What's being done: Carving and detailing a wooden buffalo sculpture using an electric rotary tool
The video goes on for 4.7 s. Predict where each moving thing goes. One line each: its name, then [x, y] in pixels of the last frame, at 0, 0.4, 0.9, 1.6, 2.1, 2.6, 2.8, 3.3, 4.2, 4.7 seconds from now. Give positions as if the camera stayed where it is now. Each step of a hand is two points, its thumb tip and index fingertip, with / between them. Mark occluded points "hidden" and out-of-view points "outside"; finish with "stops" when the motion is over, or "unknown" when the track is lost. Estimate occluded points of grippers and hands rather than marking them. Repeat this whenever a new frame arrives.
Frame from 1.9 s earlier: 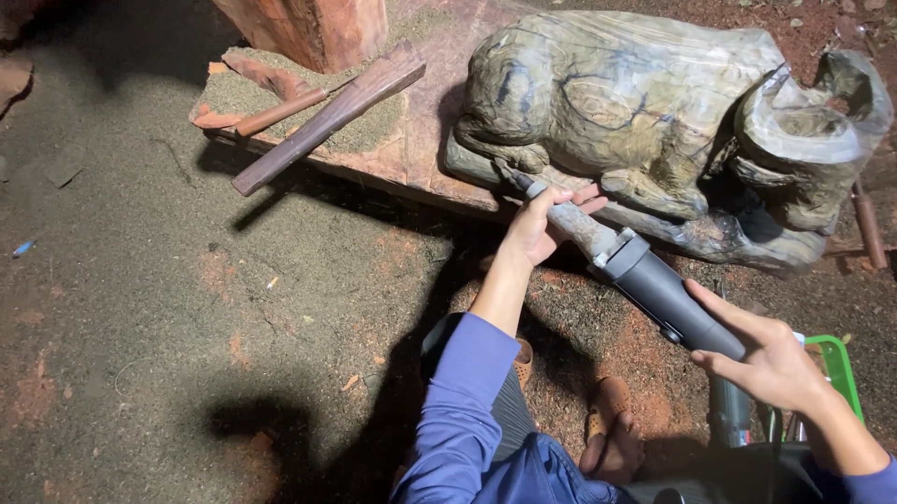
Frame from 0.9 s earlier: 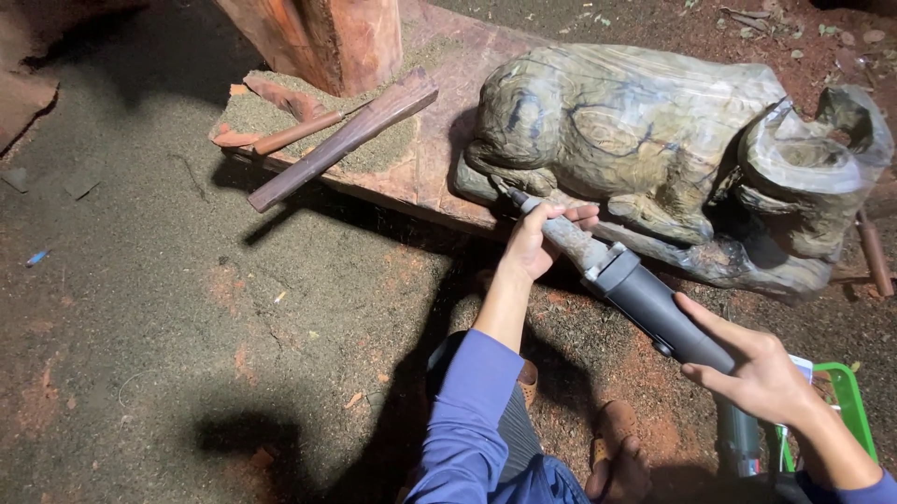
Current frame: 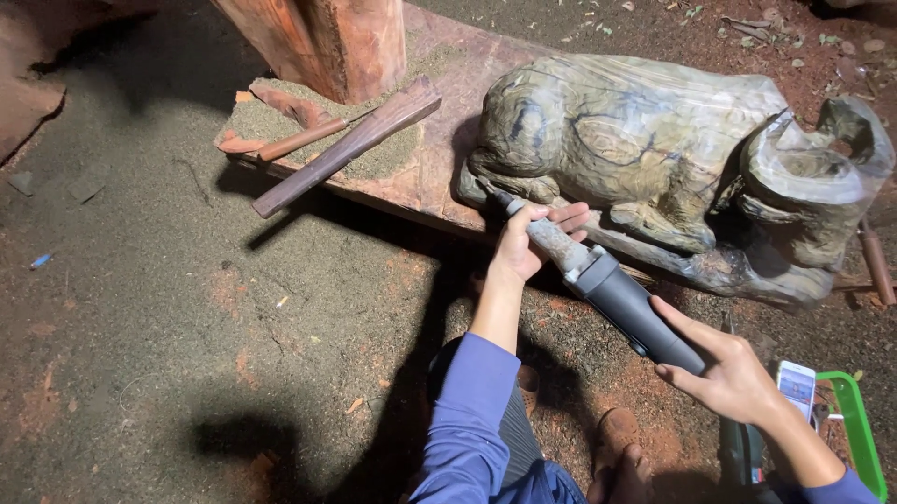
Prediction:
black and grey electric rotary tool: [597, 276] [606, 272] [620, 280] [640, 290] [627, 281] [612, 276] [597, 281] [595, 289] [646, 399] [614, 397]
left hand: [540, 211]/[551, 218] [550, 209]/[581, 205] [562, 217]/[584, 218] [582, 225]/[595, 231] [570, 216]/[596, 211] [556, 213]/[582, 207] [547, 211]/[569, 204] [550, 215]/[567, 212] [624, 313]/[633, 305] [601, 313]/[615, 302]
right hand: [665, 378]/[657, 300] [674, 381]/[666, 300] [693, 391]/[683, 309] [709, 400]/[703, 320] [698, 389]/[690, 308] [684, 383]/[675, 303] [657, 390]/[658, 310] [644, 404]/[650, 325] [722, 491]/[745, 461] [676, 489]/[673, 468]

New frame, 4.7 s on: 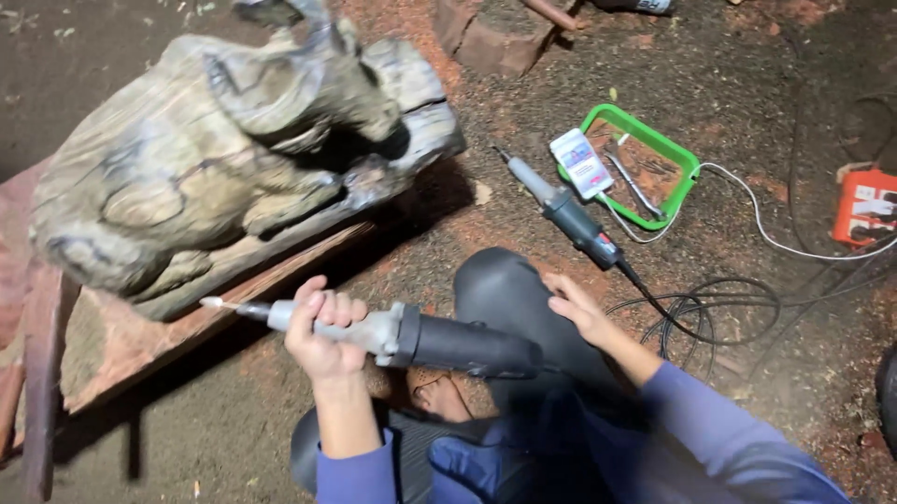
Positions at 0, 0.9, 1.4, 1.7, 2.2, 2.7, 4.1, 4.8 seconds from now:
black and grey electric rotary tool: [399, 336] [408, 321] [410, 320] [413, 329] [407, 345] [405, 351] [347, 290] [341, 281]
left hand: [315, 300]/[314, 280] [326, 286]/[329, 267] [335, 280]/[338, 261] [331, 290]/[334, 270] [329, 306]/[329, 286] [323, 308]/[321, 295] [258, 271]/[260, 264] [250, 271]/[256, 257]
right hand: [549, 300]/[542, 282] [574, 177]/[581, 161] [564, 333]/[580, 322] [618, 418]/[620, 421] [476, 474]/[497, 474] [449, 469]/[467, 467] [458, 324]/[421, 269] [452, 302]/[412, 249]

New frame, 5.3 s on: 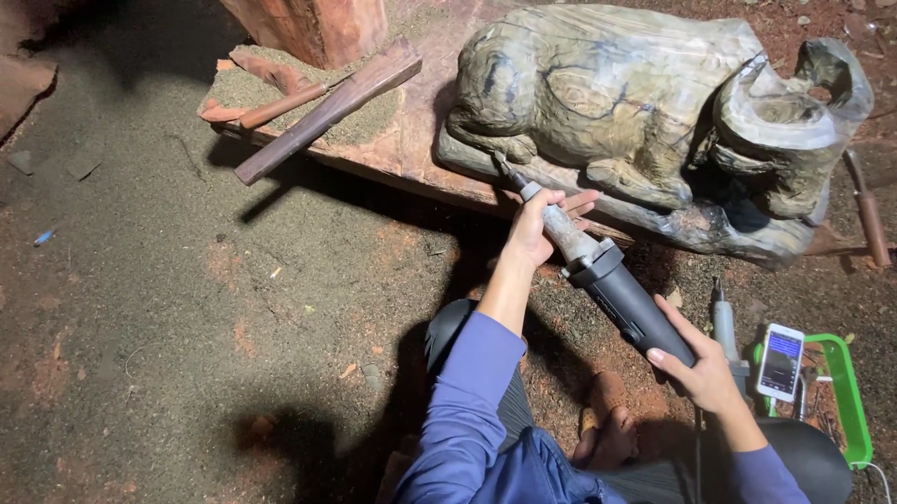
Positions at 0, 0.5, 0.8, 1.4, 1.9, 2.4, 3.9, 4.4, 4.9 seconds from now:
black and grey electric rotary tool: [598, 266] [597, 255] [592, 242] [588, 240] [584, 245] [575, 242] [574, 253] [590, 260] [591, 260]
left hand: [557, 195]/[561, 199] [551, 188]/[558, 190] [542, 182]/[549, 187] [534, 179]/[538, 188] [533, 184]/[542, 190] [522, 181]/[535, 187] [525, 188]/[561, 182] [541, 196]/[548, 204] [543, 195]/[557, 196]
right hand: [651, 359]/[659, 301] [654, 347]/[662, 286] [657, 334]/[661, 273] [656, 330]/[659, 268] [651, 343]/[655, 278] [642, 338]/[646, 272] [630, 348]/[638, 287] [646, 355]/[654, 293] [647, 355]/[655, 294]

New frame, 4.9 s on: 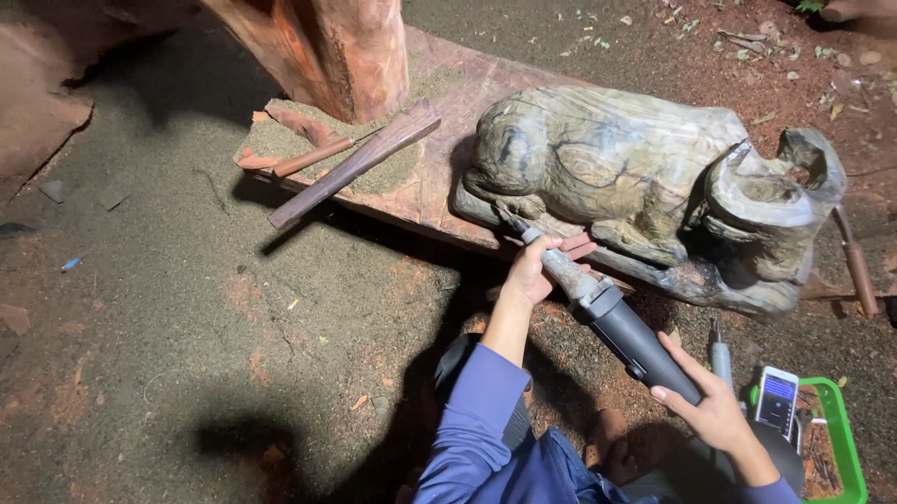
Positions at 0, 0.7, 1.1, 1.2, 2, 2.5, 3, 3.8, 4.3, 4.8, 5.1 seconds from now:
black and grey electric rotary tool: [601, 304] [606, 306] [623, 303] [625, 290] [619, 276] [605, 272] [632, 277] [634, 350] [627, 367] [647, 387] [657, 396]
left hand: [555, 241]/[568, 242] [561, 241]/[571, 244] [574, 233]/[593, 228] [569, 227]/[579, 225] [564, 215]/[593, 204] [549, 214]/[550, 222] [572, 217]/[597, 212] [592, 266]/[604, 253] [601, 300]/[610, 288] [621, 315]/[643, 309] [635, 321]/[656, 316]
right hand: [656, 398]/[662, 338] [661, 410]/[671, 346] [691, 427]/[697, 356] [702, 406]/[700, 337] [700, 388]/[695, 318] [691, 379]/[683, 308] [725, 388]/[716, 316] [682, 463]/[691, 399] [706, 438]/[707, 434] [721, 435]/[729, 415] [704, 424]/[709, 426]

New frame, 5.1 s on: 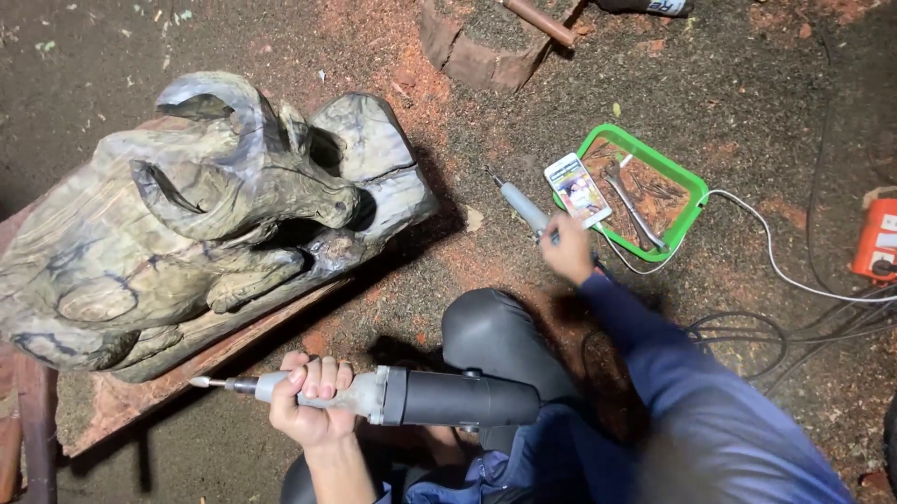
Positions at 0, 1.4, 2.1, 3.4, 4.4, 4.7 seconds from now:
black and grey electric rotary tool: [388, 395] [385, 413] [352, 473] [272, 416] [287, 423] [291, 420]
left hand: [297, 372]/[296, 358] [299, 377]/[298, 368] [259, 431]/[249, 426] [185, 376]/[187, 349] [199, 378]/[198, 376] [208, 377]/[207, 369]
right hand: [544, 236]/[548, 234] [493, 249]/[486, 239] outside/[417, 449] [388, 491]/[338, 431] [406, 490]/[355, 427] [411, 488]/[360, 427]

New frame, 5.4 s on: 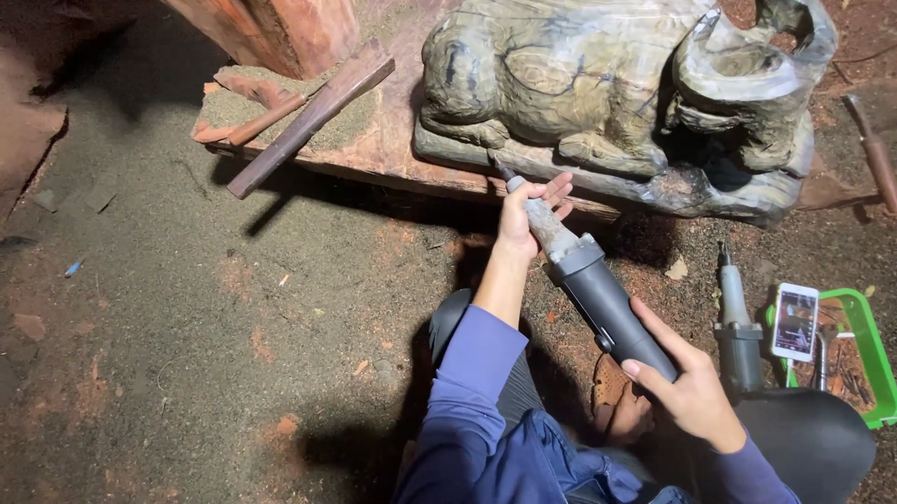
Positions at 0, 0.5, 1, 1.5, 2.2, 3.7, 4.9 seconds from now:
black and grey electric rotary tool: [577, 260] [584, 264] [559, 266] [542, 275] [556, 292] [565, 303] [596, 240]
left hand: [537, 191]/[550, 182] [546, 193]/[556, 186] [524, 195]/[534, 188] [515, 199]/[508, 193] [519, 210]/[518, 222] [514, 216]/[531, 217] [547, 168]/[558, 162]
right hand: [630, 373]/[636, 305] [637, 383]/[643, 312] [611, 381]/[612, 312] [585, 384]/[594, 321] [609, 405]/[612, 343] [626, 407]/[623, 337] [670, 353]/[670, 284]

